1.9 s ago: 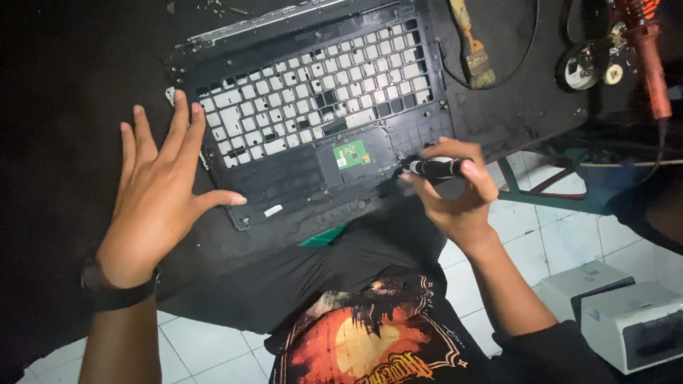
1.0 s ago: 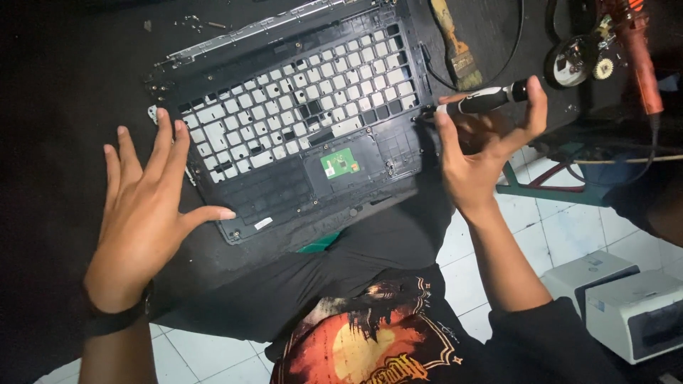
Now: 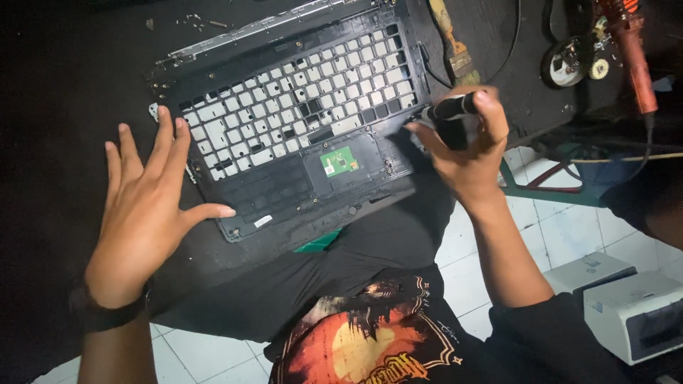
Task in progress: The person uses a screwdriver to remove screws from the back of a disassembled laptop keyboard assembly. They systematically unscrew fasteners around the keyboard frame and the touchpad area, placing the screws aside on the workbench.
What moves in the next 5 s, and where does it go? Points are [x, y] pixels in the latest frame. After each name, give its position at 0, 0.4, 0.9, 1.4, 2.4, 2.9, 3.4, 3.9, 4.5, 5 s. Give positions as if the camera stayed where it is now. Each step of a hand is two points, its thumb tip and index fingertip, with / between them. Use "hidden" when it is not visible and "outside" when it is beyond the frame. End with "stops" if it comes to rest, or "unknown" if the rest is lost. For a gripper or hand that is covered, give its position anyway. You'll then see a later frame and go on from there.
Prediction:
black and white screwdriver: [450, 107] [449, 101] [484, 106] [481, 131] [460, 141] [465, 139] [496, 144] [481, 145] [514, 131] [487, 94]
right hand: [417, 123]/[478, 95] [425, 120]/[476, 90] [445, 114]/[526, 97] [446, 138]/[522, 121] [432, 150]/[485, 133] [440, 151]/[494, 132] [468, 149]/[541, 133] [452, 155]/[512, 142] [479, 134]/[562, 131] [456, 102]/[533, 82]

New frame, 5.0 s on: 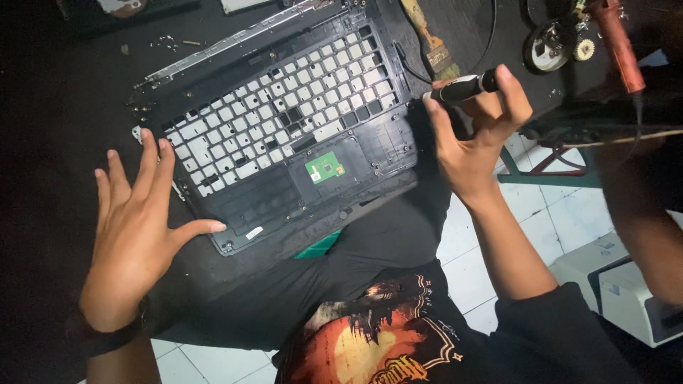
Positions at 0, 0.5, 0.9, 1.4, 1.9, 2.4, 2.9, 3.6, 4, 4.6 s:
black and white screwdriver: [459, 90] [440, 88] [438, 88] [435, 89] [469, 91] [448, 90] [460, 43] outside [437, 90] [366, 144]
left hand: [221, 224]/[165, 143] [221, 224]/[165, 141] [221, 224]/[164, 142] [222, 224]/[164, 141] [220, 224]/[164, 142] [221, 224]/[165, 142] [221, 225]/[165, 142] [221, 226]/[163, 142] [254, 200]/[226, 134] [300, 163]/[292, 120]
right hand: [431, 99]/[500, 75] [415, 101]/[467, 72] [421, 101]/[463, 73] [412, 106]/[455, 73] [442, 98]/[512, 73] [430, 107]/[478, 72] [429, 51]/[507, 4] outside [412, 105]/[448, 67] [340, 146]/[354, 139]

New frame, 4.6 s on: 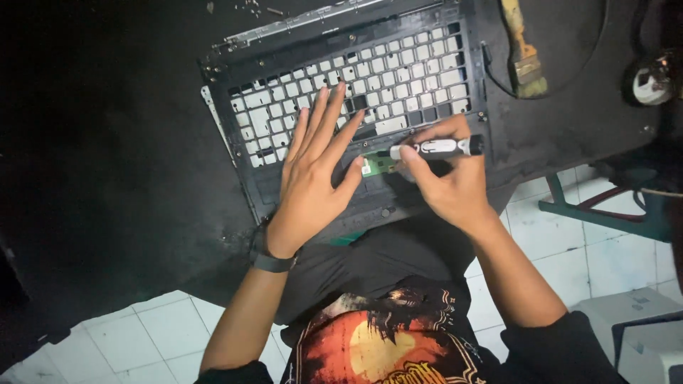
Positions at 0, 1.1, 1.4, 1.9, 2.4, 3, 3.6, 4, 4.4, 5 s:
right hand: [407, 145]/[423, 141] [396, 156]/[418, 145] stops

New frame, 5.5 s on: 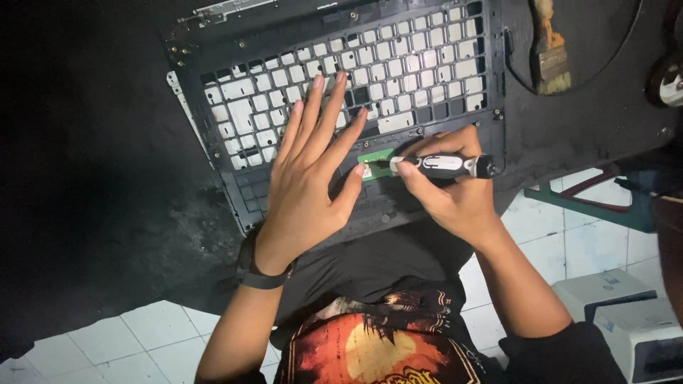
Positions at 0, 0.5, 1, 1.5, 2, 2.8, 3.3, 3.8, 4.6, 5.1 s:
black and white screwdriver: [437, 165] [437, 167] [437, 164] [437, 166] [438, 165] [438, 165] [440, 164] [439, 164] [462, 160] [456, 162]
left hand: [361, 159]/[370, 108] [362, 157]/[371, 109] [361, 158]/[370, 109] [360, 158]/[371, 110] [360, 158]/[371, 109] [360, 158]/[371, 111] [362, 158]/[371, 110] [361, 158]/[371, 110] [375, 163]/[373, 113] [373, 163]/[373, 115]
right hand: [402, 163]/[428, 153] [401, 163]/[428, 154] [402, 163]/[427, 154] [403, 162]/[429, 154] [402, 162]/[429, 153] [402, 162]/[428, 153] [402, 160]/[429, 151] [404, 162]/[430, 152] [424, 156]/[451, 151] [419, 155]/[445, 150]

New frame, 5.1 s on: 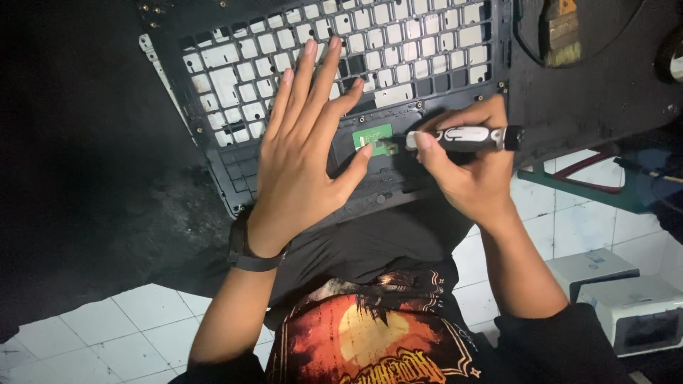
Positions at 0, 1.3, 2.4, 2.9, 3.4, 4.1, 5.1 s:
left hand: [369, 140]/[370, 87] [364, 139]/[369, 85] [366, 139]/[369, 84] [365, 138]/[369, 86] [368, 135]/[370, 86] [357, 127]/[369, 81] [361, 129]/[370, 81]

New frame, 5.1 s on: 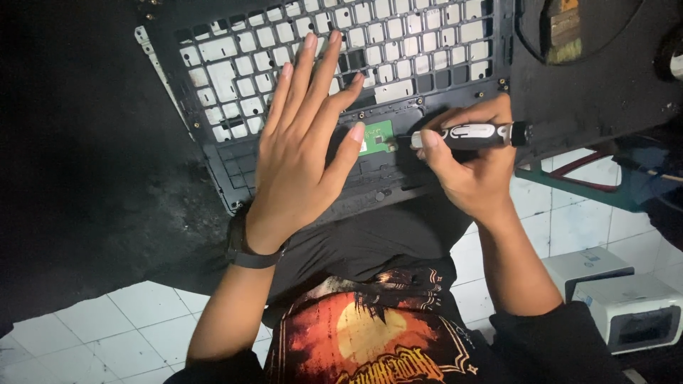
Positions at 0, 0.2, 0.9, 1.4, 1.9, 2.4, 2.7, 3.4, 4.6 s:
black and white screwdriver: [463, 137] [466, 136] [454, 144] [462, 141] [465, 138] [464, 140] [457, 139] [556, 133] [466, 187]
right hand: [426, 130]/[453, 126] [427, 129]/[453, 127] [415, 139]/[441, 131] [418, 140]/[445, 131] [424, 131]/[454, 128] [425, 131]/[454, 127] [419, 132]/[447, 127] [525, 124]/[547, 112] [426, 177]/[454, 175]

